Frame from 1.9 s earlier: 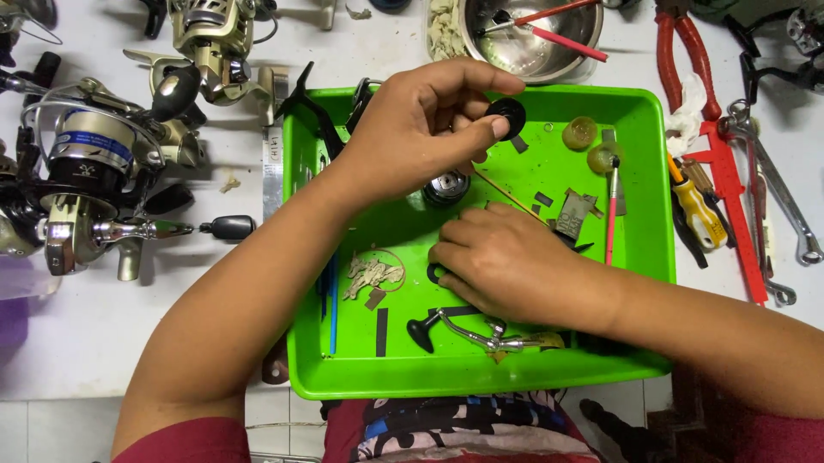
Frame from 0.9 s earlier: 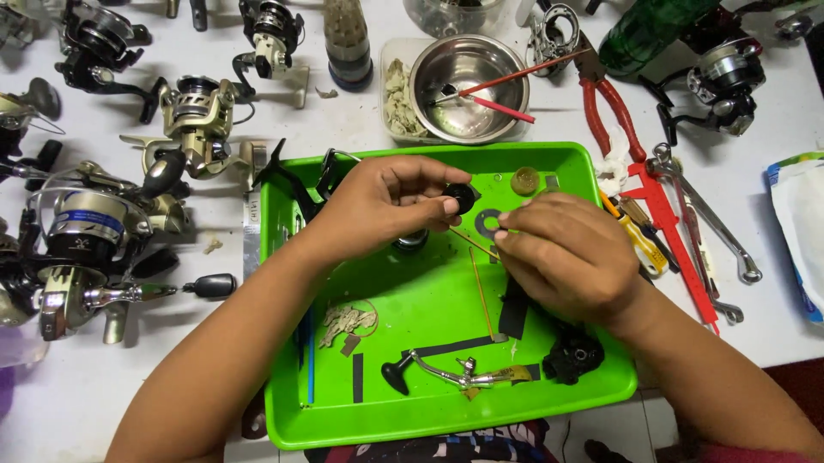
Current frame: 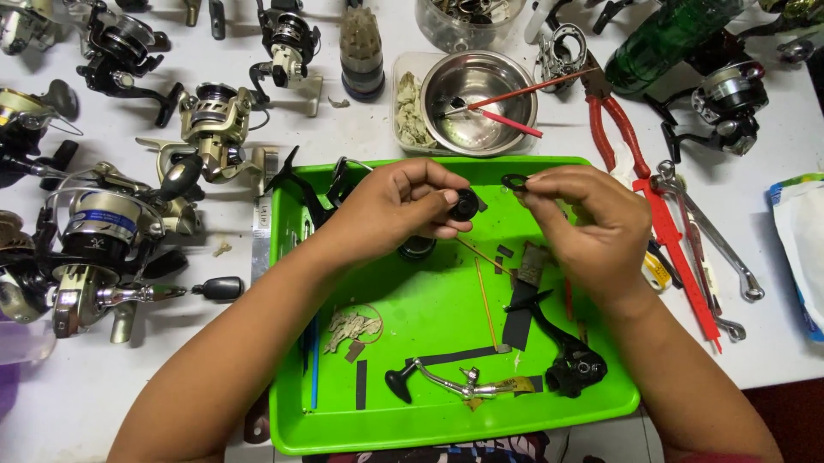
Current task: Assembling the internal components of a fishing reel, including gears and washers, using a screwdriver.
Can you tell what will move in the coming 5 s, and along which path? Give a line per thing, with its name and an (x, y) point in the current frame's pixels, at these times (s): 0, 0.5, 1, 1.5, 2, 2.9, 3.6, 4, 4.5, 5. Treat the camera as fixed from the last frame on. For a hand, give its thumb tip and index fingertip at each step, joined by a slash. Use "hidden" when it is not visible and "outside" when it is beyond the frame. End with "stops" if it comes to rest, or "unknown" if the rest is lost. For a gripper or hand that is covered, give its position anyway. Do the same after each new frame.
black ring washer: (516, 183) (525, 155) (496, 173) (469, 192) (466, 195) (465, 196) (463, 201) stops
left hand: (455, 198)/(469, 186) (456, 199)/(452, 186) (460, 198)/(465, 179) (444, 184)/(462, 170) (453, 199)/(464, 175) (454, 203)/(467, 178) (452, 200)/(468, 181) stops
right hand: (526, 191)/(530, 189) (533, 169)/(542, 142) (507, 175)/(509, 165) (483, 200)/(485, 181) (481, 205)/(478, 182) (481, 198)/(477, 183) stops

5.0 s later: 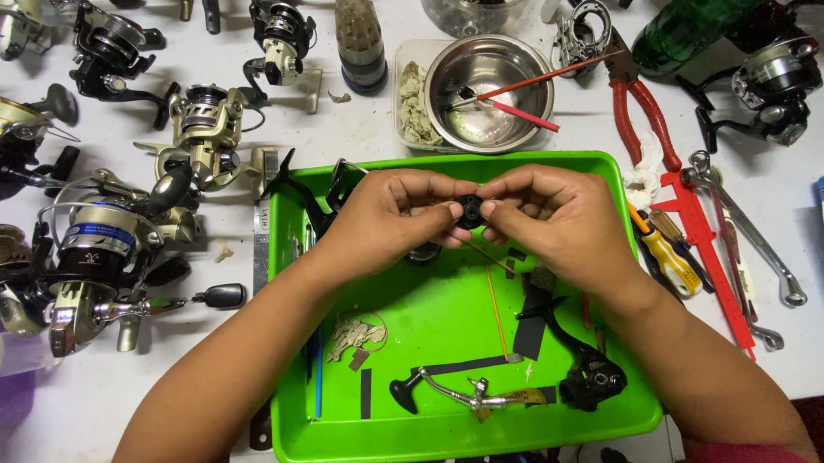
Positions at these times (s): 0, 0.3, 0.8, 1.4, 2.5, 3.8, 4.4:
left hand: (462, 212)/(477, 189) (462, 217)/(478, 191) (460, 218)/(476, 196) (461, 218)/(478, 194) (464, 210)/(472, 187) (469, 214)/(470, 161) (369, 156)/(410, 178)
right hand: (486, 209)/(480, 192) (487, 212)/(481, 195) (488, 219)/(481, 198) (489, 220)/(481, 192) (505, 180)/(497, 162) (469, 236)/(468, 164) (466, 230)/(469, 185)

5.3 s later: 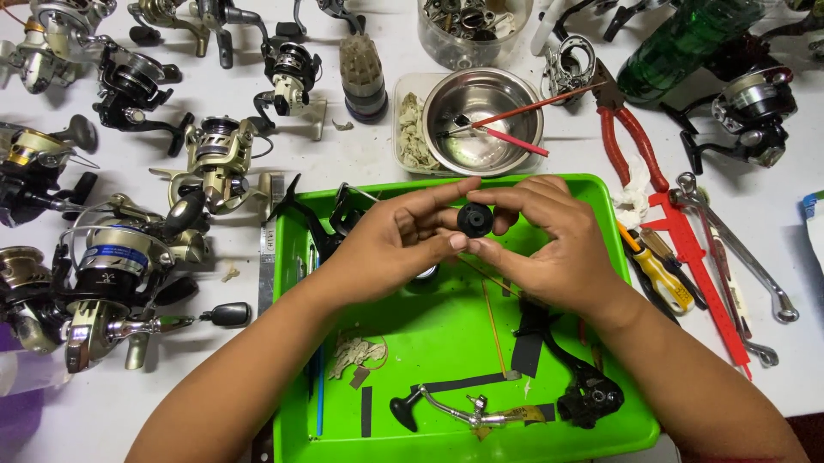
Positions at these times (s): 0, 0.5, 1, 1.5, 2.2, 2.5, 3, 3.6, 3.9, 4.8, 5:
black round drag knob: (475, 220) (467, 211) (464, 211) (460, 204) (459, 215) (460, 215) (458, 222) (462, 226) (466, 223) (431, 272) (444, 304)
left hand: (464, 241)/(475, 180) (460, 237)/(469, 179) (461, 240)/(466, 189) (456, 232)/(463, 184) (449, 230)/(469, 182) (450, 229)/(471, 184) (461, 232)/(473, 205) (452, 224)/(464, 219) (463, 234)/(474, 212) (434, 287)/(450, 258) (444, 320)/(459, 299)
right hand: (470, 240)/(470, 193) (473, 239)/(474, 176) (479, 225)/(480, 217) (538, 185)/(522, 204) (481, 217)/(471, 182) (480, 216)/(475, 179) (472, 218)/(477, 178) (476, 226)/(480, 189) (478, 225)/(483, 190) (504, 267)/(497, 258) (480, 288)/(481, 271)

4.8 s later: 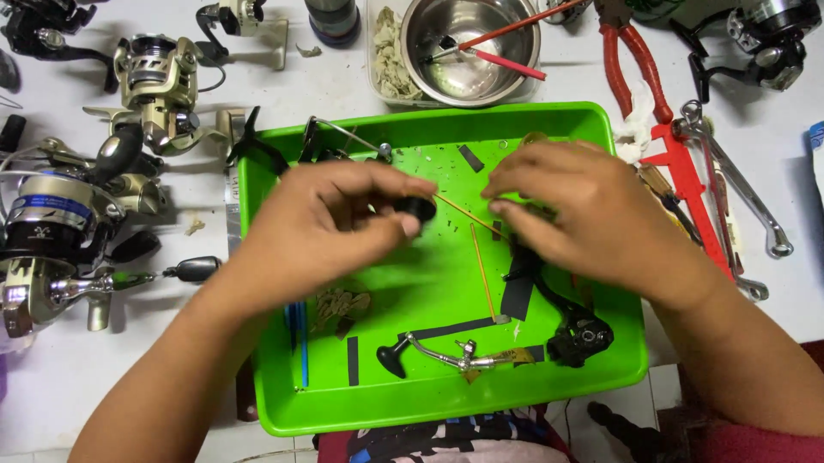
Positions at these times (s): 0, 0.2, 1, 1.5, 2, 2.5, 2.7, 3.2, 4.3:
black round drag knob: (415, 211) (430, 247) (411, 241) (411, 241) (409, 239) (410, 237) (409, 238) (409, 242) (413, 244)
left hand: (418, 227)/(435, 194) (430, 265)/(447, 242) (414, 256)/(422, 238) (415, 256)/(417, 243) (414, 254)/(422, 241) (415, 252)/(418, 242) (415, 251)/(420, 244) stops
right hand: (496, 204)/(489, 195) (469, 231)/(470, 212) (455, 218)/(458, 212) (425, 232)/(423, 230) (424, 237)/(408, 190) (428, 234)/(404, 220) (428, 236)/(404, 225) (429, 243)/(417, 175) (427, 227)/(415, 150)

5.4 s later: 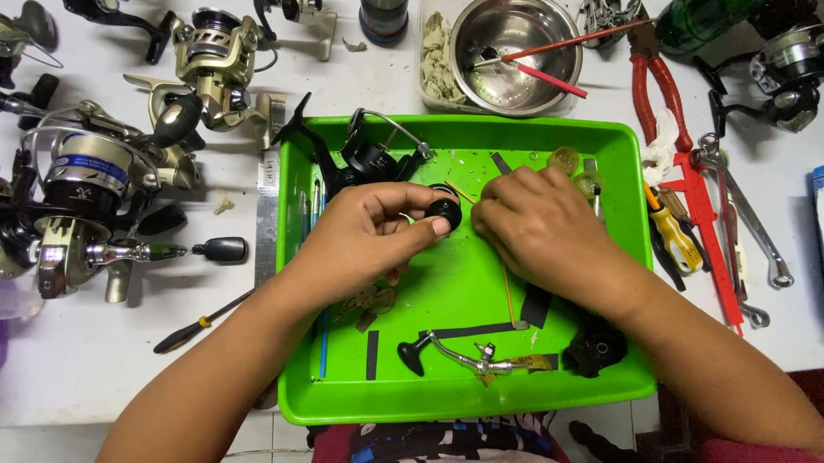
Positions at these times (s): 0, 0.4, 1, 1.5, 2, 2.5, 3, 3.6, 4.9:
left hand: (445, 224)/(449, 212) (443, 221)/(450, 207) (444, 222)/(451, 209) (437, 220)/(455, 204) (437, 219)/(454, 212) (437, 218)/(456, 207) (437, 219)/(456, 208) (435, 210)/(452, 195) (433, 213)/(436, 186)
right hand: (476, 222)/(487, 218) (514, 197)/(505, 165) (486, 225)/(483, 214) (482, 219)/(488, 212) (475, 220)/(478, 216) (475, 221)/(486, 221) (473, 227)/(483, 228) (498, 224)/(503, 232) (498, 197)/(490, 189)

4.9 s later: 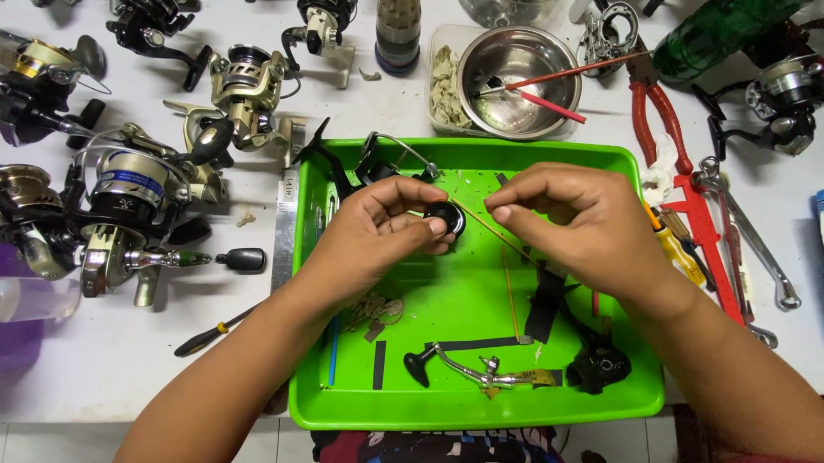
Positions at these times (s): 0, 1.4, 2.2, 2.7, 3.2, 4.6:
black round drag knob: (442, 217) (450, 217) (450, 218) (442, 208) (479, 175) (479, 209)
yellow-handled screwdriver: (671, 244) (671, 244) (671, 244) (671, 244) (671, 244) (765, 218)
left hand: (437, 226)/(441, 202) (448, 242)/(453, 198) (447, 241)/(452, 195) (437, 232)/(440, 185) (474, 201)/(480, 152) (479, 232)/(488, 180)
right hand: (498, 212)/(490, 204) (468, 227)/(469, 217) (464, 232)/(466, 221) (578, 261)/(537, 249) (730, 284)/(744, 261) (764, 235)/(819, 211)

